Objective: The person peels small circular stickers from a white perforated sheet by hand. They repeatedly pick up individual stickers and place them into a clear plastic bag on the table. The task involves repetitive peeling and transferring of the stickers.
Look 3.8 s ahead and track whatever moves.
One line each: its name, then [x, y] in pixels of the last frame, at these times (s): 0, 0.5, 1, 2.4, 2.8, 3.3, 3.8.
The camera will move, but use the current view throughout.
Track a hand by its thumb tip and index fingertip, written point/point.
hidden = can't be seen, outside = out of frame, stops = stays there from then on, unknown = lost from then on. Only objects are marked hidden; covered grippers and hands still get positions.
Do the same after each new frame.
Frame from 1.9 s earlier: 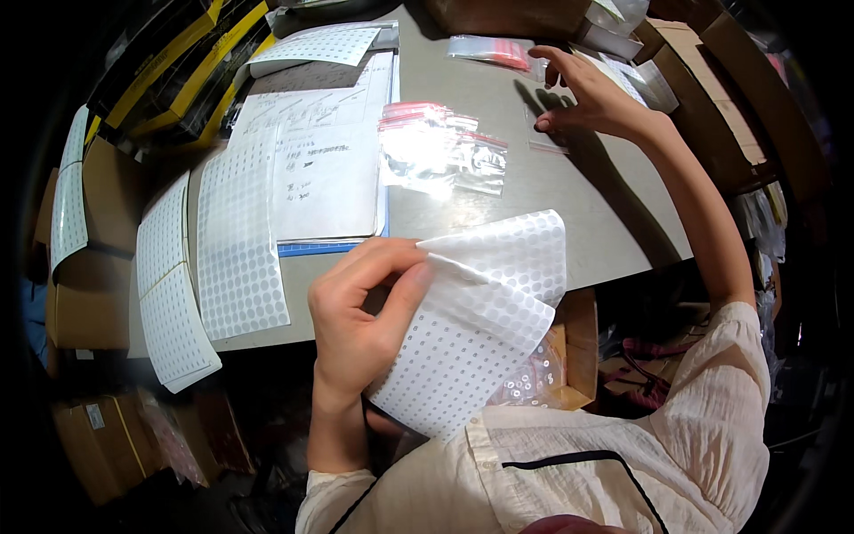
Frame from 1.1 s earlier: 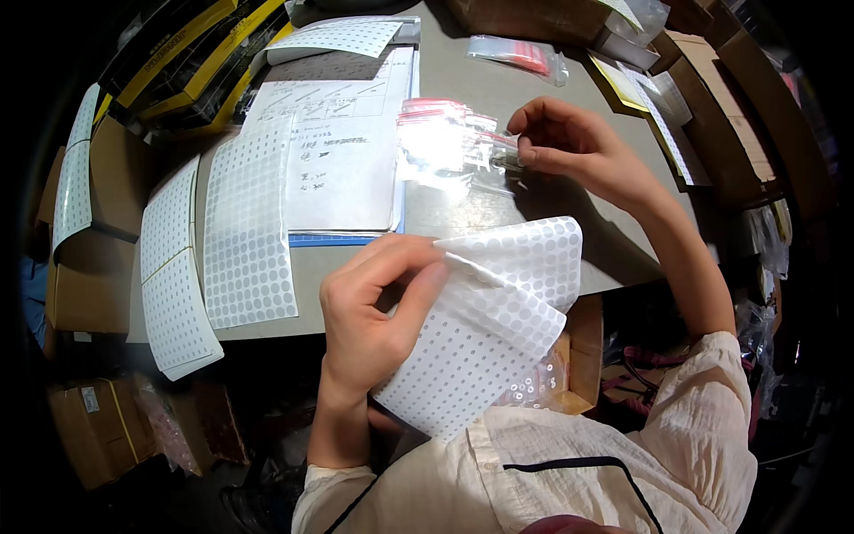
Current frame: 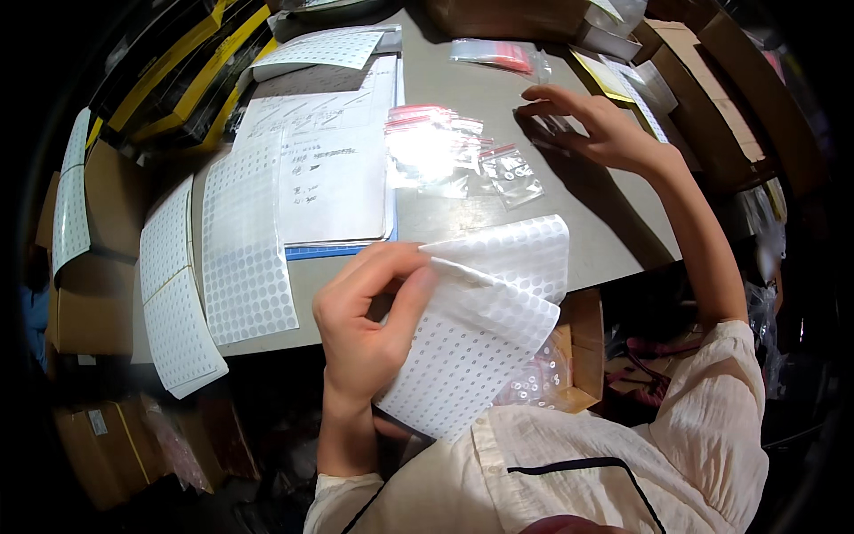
bunch of white sticker sheets: [470, 323] [474, 320] [472, 313] [468, 318] [441, 318] [326, 378] [382, 347]
small clear zip bag: [552, 129] [563, 159] [547, 156] hidden hidden hidden hidden
small clear zip bag: [511, 176] [511, 176] [511, 176] [511, 176] [552, 162] [594, 148] hidden
left hand: [423, 276]/[421, 264] [417, 275]/[417, 265] [406, 270]/[408, 260] [395, 284]/[398, 271] [318, 283]/[329, 264] [220, 346]/[235, 323] [270, 316]/[284, 297]
right hand: [554, 134]/[526, 91] [584, 154]/[589, 154] [572, 159]/[569, 152] [566, 159]/[508, 124] [569, 178]/[509, 137] [599, 192]/[560, 146] [611, 335]/[570, 338]

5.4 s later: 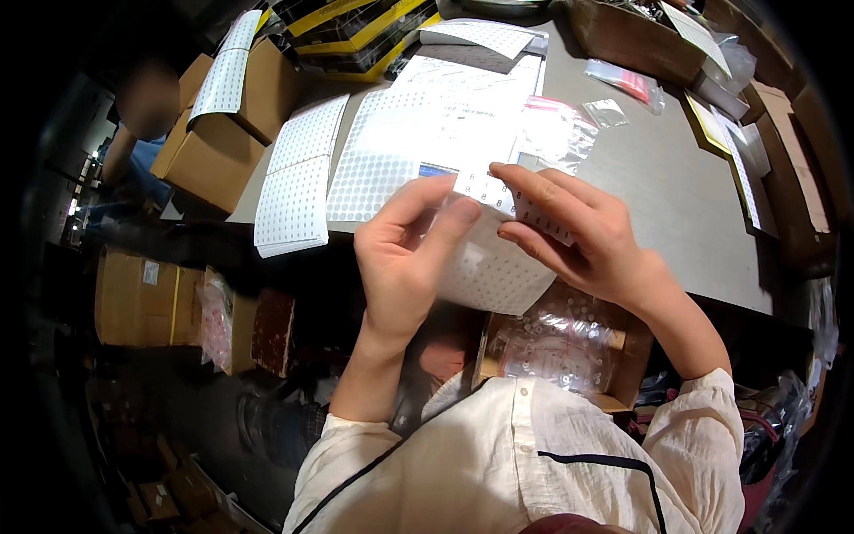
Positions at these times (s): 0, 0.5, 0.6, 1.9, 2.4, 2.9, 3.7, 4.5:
bunch of white sticker sheets: [496, 247] [490, 251] [492, 251] [506, 238] [505, 245] [488, 229] [483, 219] [484, 219]
left hand: [468, 213]/[465, 186] [485, 237]/[488, 186] [488, 234]/[488, 188] [497, 218]/[506, 175] [498, 223]/[501, 195] [464, 190]/[452, 177] [421, 183]/[407, 171] [446, 229]/[441, 206]
right hand: [510, 232]/[499, 173] [524, 244]/[504, 210] [527, 243]/[506, 212] [521, 233]/[511, 206] [529, 242]/[509, 216] [524, 227]/[523, 201] [536, 217]/[529, 217] [536, 215]/[535, 174]

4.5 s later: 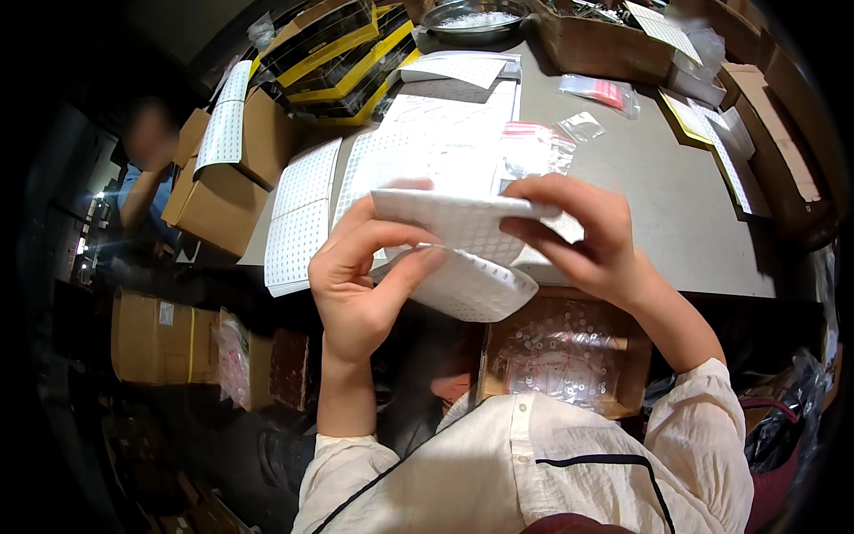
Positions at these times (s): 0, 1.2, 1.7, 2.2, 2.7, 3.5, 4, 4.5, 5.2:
bunch of white sticker sheets: [464, 247] [449, 254] [457, 278] [464, 274] [470, 267] [478, 259] [484, 263] [491, 254] [505, 246]
small clear zip bag: [582, 127] [582, 127] [582, 127] [582, 127] [582, 127] [582, 127] [582, 127] [582, 127] [599, 142]
left hand: [431, 260]/[424, 240] [424, 291]/[423, 280] [447, 304]/[451, 282] [435, 287]/[434, 262] [436, 260]/[433, 244] [436, 256]/[429, 241] [454, 247]/[455, 234] [460, 241]/[464, 228] [479, 229]/[476, 216]
right hand: [514, 238]/[507, 200] [482, 266]/[453, 166] [471, 263]/[434, 187] [498, 248]/[483, 208] [498, 253]/[493, 195] [529, 240]/[523, 210] [556, 224]/[544, 177] [573, 209]/[565, 197] [611, 142]/[608, 137]

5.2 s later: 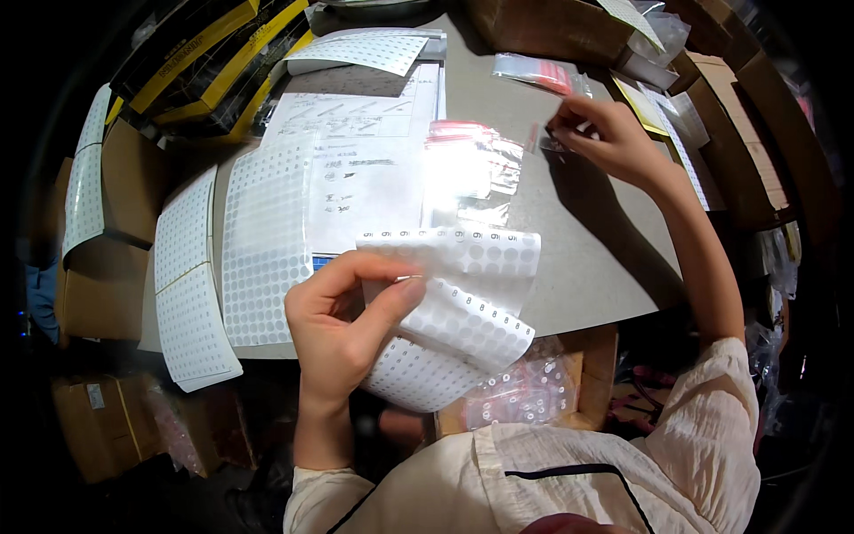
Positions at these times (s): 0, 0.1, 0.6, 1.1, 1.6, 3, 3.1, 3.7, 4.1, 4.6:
small clear zip bag: [548, 140] [554, 151] [560, 148] [583, 155] stops
small clear zip bag: hidden hidden hidden hidden [505, 166] [508, 171] [548, 199] [550, 207] [575, 216] hidden
right hand: [560, 138]/[556, 130] [574, 151]/[571, 145] [571, 149]/[583, 142] [531, 222]/[511, 204] [512, 246]/[512, 228] [547, 197]/[545, 192] [595, 208]/[589, 211] [567, 196]/[571, 187] [540, 237]/[543, 216] [529, 235]/[525, 220]

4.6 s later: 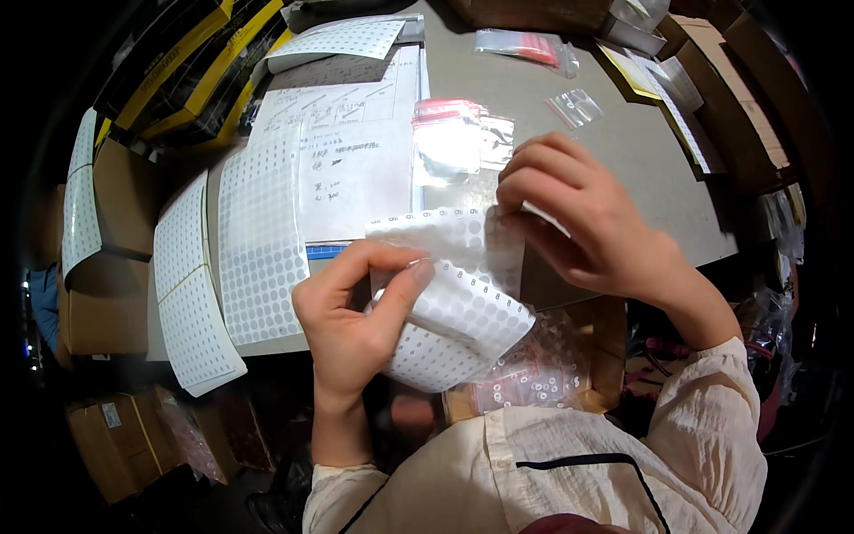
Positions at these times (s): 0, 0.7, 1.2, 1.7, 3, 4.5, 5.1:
small clear zip bag: [496, 143] [513, 150] [538, 146] [543, 136] [543, 136] hidden hidden
right hand: [525, 206]/[519, 189] [541, 136]/[548, 137] [530, 160]/[540, 139] [491, 226]/[483, 203] [558, 156]/[580, 149] [490, 216]/[483, 193] [474, 218]/[463, 198]

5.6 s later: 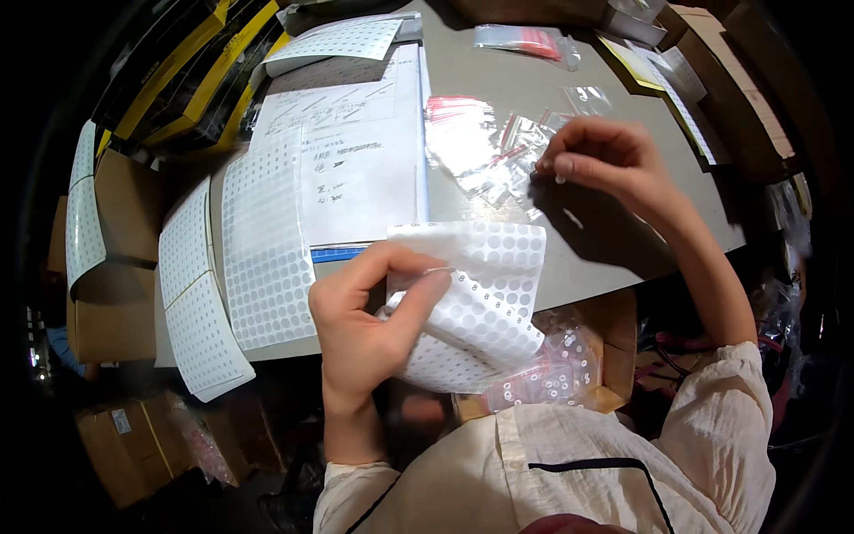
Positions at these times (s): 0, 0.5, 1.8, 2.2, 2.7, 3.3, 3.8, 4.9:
bunch of white sticker sheets: [470, 300] [469, 299] [477, 301] [474, 307] [476, 301] [472, 298] [470, 296] [482, 318]
small clear zip bag: [504, 179] [504, 179] [504, 179] [504, 179] [504, 179] [504, 179] [507, 140] hidden
left hand: [437, 282]/[428, 269] [432, 279]/[426, 267] [447, 284]/[444, 275] [444, 293]/[440, 283] [448, 285]/[442, 273] [440, 281]/[433, 273] [440, 283]/[433, 273] [455, 300]/[450, 292]
right hand: [560, 162]/[552, 163] [545, 169]/[555, 157] [543, 161]/[552, 147] [450, 238]/[447, 220] [512, 128]/[505, 119] [534, 130]/[546, 122] [534, 131]/[532, 111] [441, 264]/[454, 246]

